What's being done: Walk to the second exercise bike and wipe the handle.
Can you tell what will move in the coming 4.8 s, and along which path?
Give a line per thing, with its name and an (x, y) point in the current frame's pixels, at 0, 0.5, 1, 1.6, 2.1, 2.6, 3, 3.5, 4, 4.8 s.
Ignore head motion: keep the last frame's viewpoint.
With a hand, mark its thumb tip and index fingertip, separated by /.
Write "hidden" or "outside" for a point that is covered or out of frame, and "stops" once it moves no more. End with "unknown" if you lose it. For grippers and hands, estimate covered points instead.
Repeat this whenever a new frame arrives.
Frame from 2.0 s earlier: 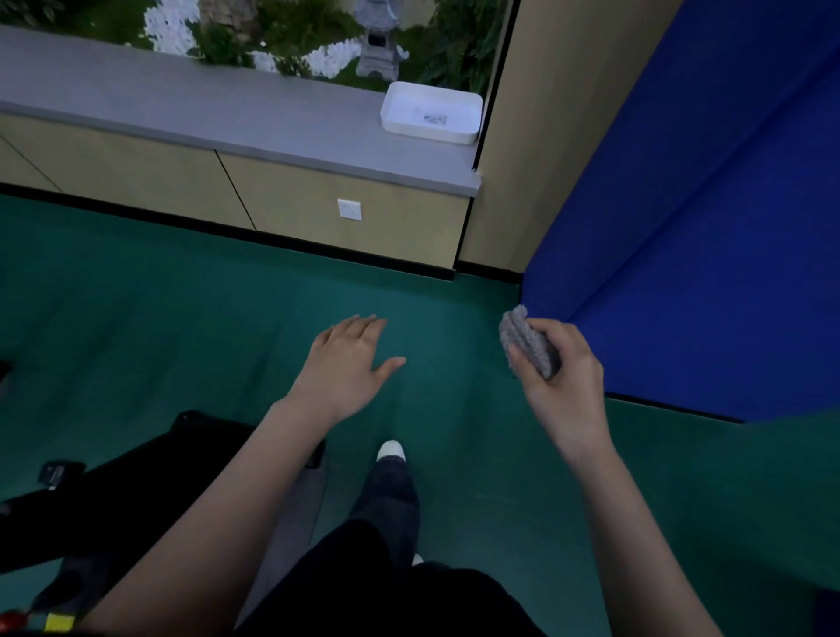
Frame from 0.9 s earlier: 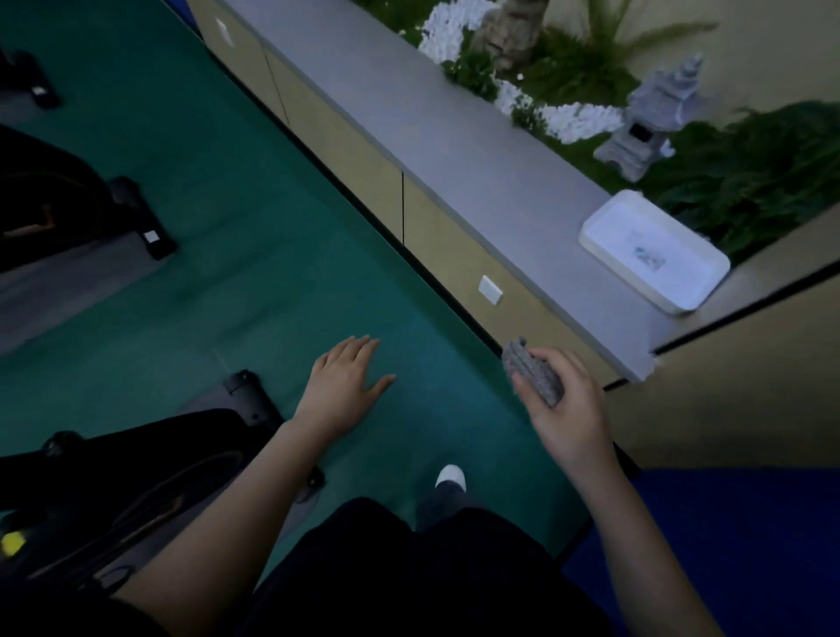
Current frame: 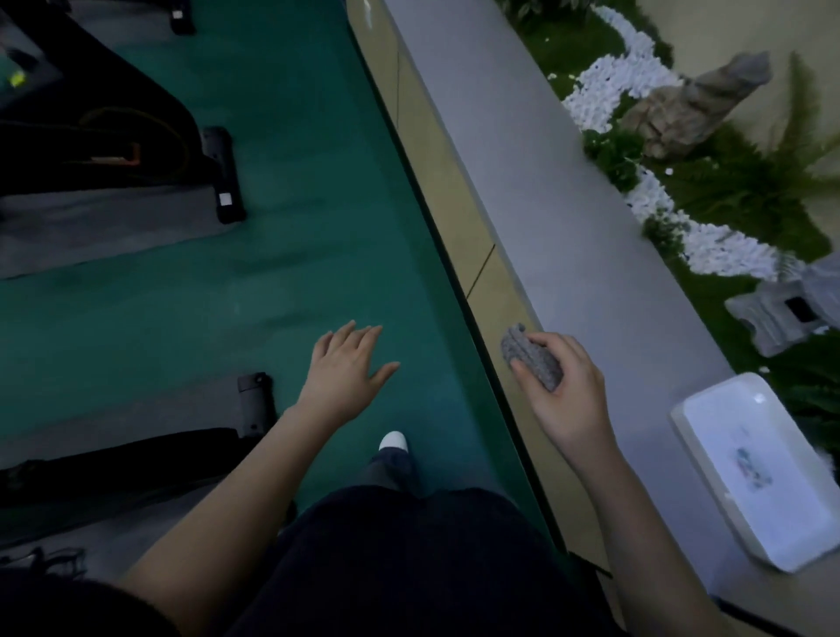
grey cleaning cloth: (530, 356) (414, 202) (371, 94) (171, 38) (22, 35) outside outside outside outside outside
left hand: (395, 359)/(375, 321) (316, 279)/(284, 260) (291, 191)/(251, 187) (138, 144)/(97, 151) (41, 161)/outside outside outside outside outside outside
right hand: (516, 361)/(520, 339) (404, 214)/(401, 197) (366, 106)/(358, 96) (173, 51)/(157, 38) (29, 45)/(6, 38) outside outside outside outside outside

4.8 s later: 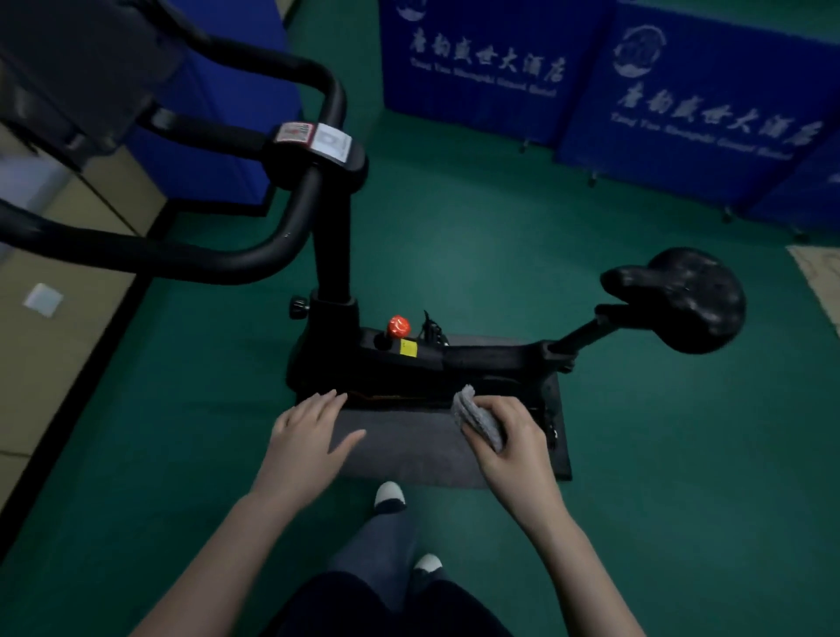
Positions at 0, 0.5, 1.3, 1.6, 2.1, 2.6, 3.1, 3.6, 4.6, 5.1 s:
grey cleaning cloth: (479, 416) (436, 334) (314, 196) (206, 195) outside outside outside outside outside outside
left hand: (362, 425)/(343, 386) (331, 376)/(308, 350) (258, 351)/(207, 350) (172, 338)/(108, 343) outside outside outside outside (69, 248)/(49, 250) (73, 247)/(49, 254)
right hand: (464, 426)/(464, 407) (423, 343)/(421, 330) (312, 218)/(295, 198) (203, 218)/(179, 199) outside outside outside outside outside outside

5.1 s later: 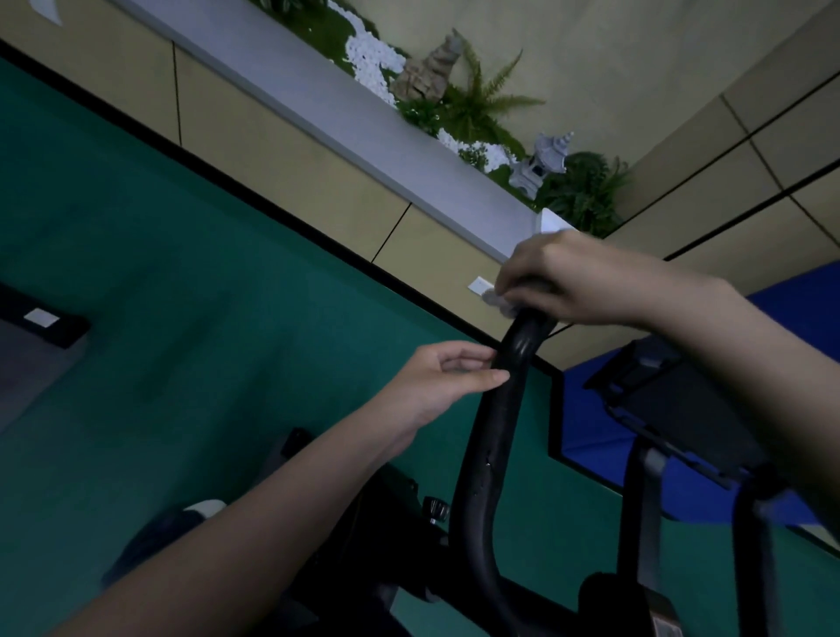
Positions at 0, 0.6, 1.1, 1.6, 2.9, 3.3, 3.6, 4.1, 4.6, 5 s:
grey cleaning cloth: (503, 301) (496, 307) (609, 250) (564, 313) (560, 391) (531, 388) (536, 396) (528, 417) (539, 429) (531, 408)
left hand: (507, 374)/(502, 352) (510, 374)/(507, 352) (509, 375)/(510, 355) (499, 382)/(505, 354) (487, 392)/(502, 360) (483, 397)/(504, 359) (484, 397)/(501, 359) (488, 396)/(506, 359) (488, 395)/(505, 359) (481, 402)/(495, 380)
right hand: (506, 290)/(497, 291) (493, 294)/(492, 294) (624, 245)/(615, 239) (582, 295)/(564, 277) (547, 375)/(553, 370) (513, 379)/(519, 367) (518, 387)/(522, 378) (533, 401)/(521, 389) (523, 422)/(527, 411) (518, 407)/(525, 389)

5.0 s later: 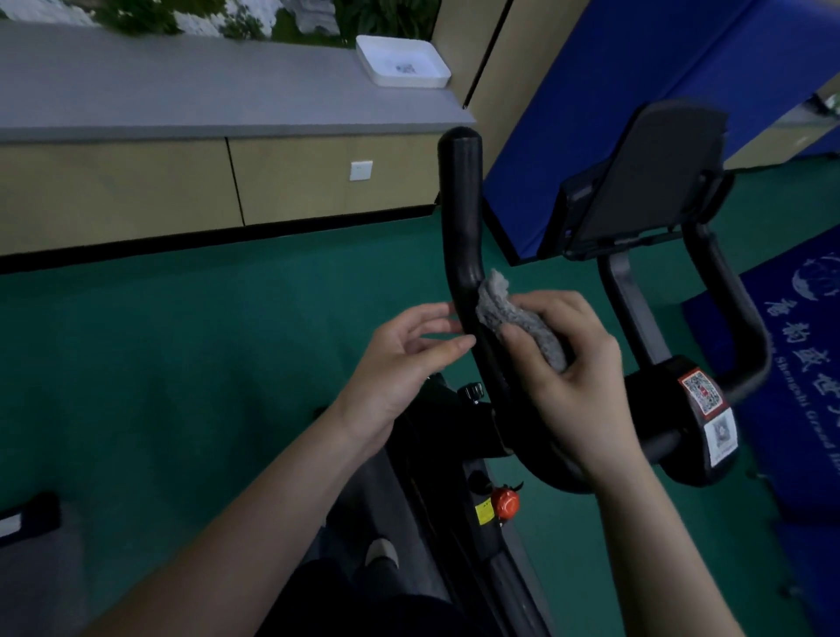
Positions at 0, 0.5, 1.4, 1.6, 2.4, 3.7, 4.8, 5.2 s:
grey cleaning cloth: (517, 320) (462, 270) (424, 296) (442, 318) (511, 302) (530, 386) (552, 392) (597, 531)
left hand: (470, 341)/(466, 309) (489, 354)/(471, 331) (488, 348)/(475, 334) (488, 347)/(476, 334) (450, 339)/(455, 319) (509, 289)/(483, 300) stops
right hand: (505, 327)/(501, 306) (453, 280)/(444, 259) (423, 290)/(399, 298) (438, 315)/(420, 323) (501, 286)/(490, 280) (527, 407)/(534, 394) (540, 390)/(539, 389) (603, 549)/(615, 549)

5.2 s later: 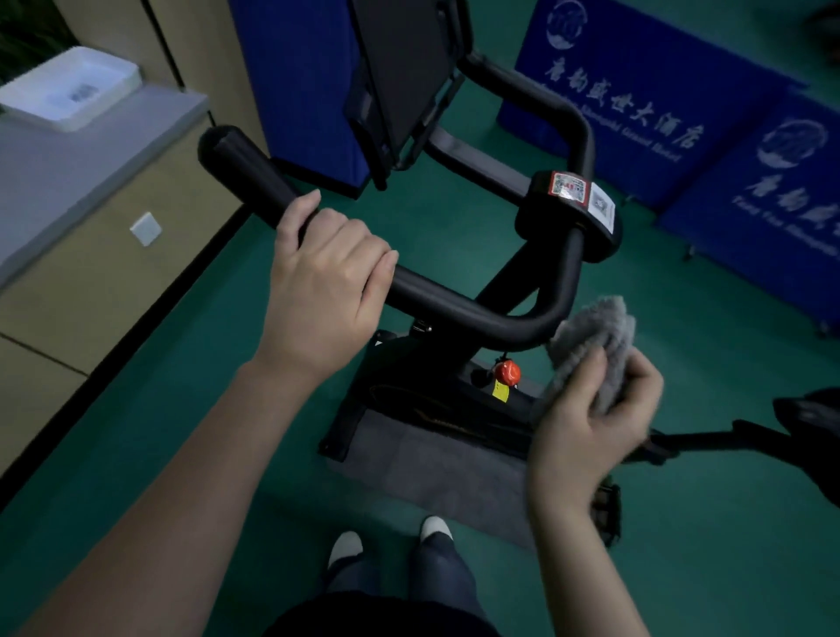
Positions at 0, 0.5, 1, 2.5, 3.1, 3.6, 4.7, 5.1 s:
grey cleaning cloth: (588, 348) (427, 354) (400, 355) (566, 351) (577, 319) (530, 285) (553, 270) (583, 250)
left hand: (380, 237)/(370, 259) (382, 240)/(366, 252) (381, 240)/(368, 251) (450, 271)/(432, 281) (444, 268)/(431, 284) stops
right hand: (601, 356)/(607, 348) (440, 339)/(445, 350) (408, 326)/(412, 326) (568, 335)/(577, 324) (563, 310)/(567, 296) (524, 293)/(511, 284) (563, 262)/(556, 256) (572, 250)/(577, 244)

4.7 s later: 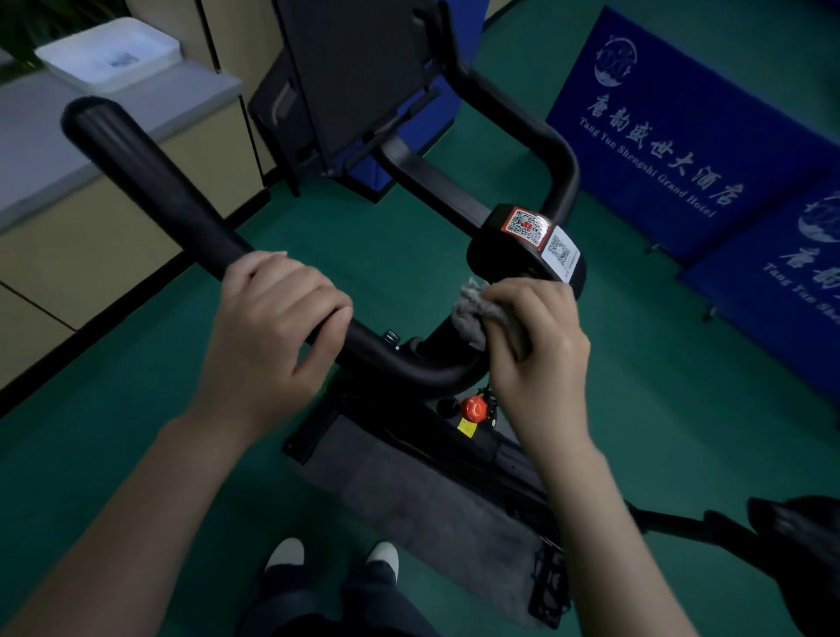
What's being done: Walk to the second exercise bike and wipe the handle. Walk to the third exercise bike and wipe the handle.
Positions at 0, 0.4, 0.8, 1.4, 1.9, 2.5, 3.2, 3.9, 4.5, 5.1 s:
grey cleaning cloth: (479, 315) (520, 299) (550, 294) (512, 362) (477, 412) (461, 294) (428, 328) (337, 317) outside hidden
left hand: (340, 292)/(338, 309) (340, 290)/(340, 311) (338, 291)/(338, 311) (337, 290)/(335, 310) (337, 289)/(334, 309) (341, 292)/(338, 311) (339, 290)/(339, 313) (212, 437)/(206, 401) outside outside
right hand: (491, 308)/(485, 301) (508, 297)/(514, 291) (543, 293)/(547, 290) (522, 347)/(523, 351) (490, 387)/(490, 394) (458, 289)/(455, 275) (409, 330)/(415, 320) (318, 289)/(328, 291) outside unknown

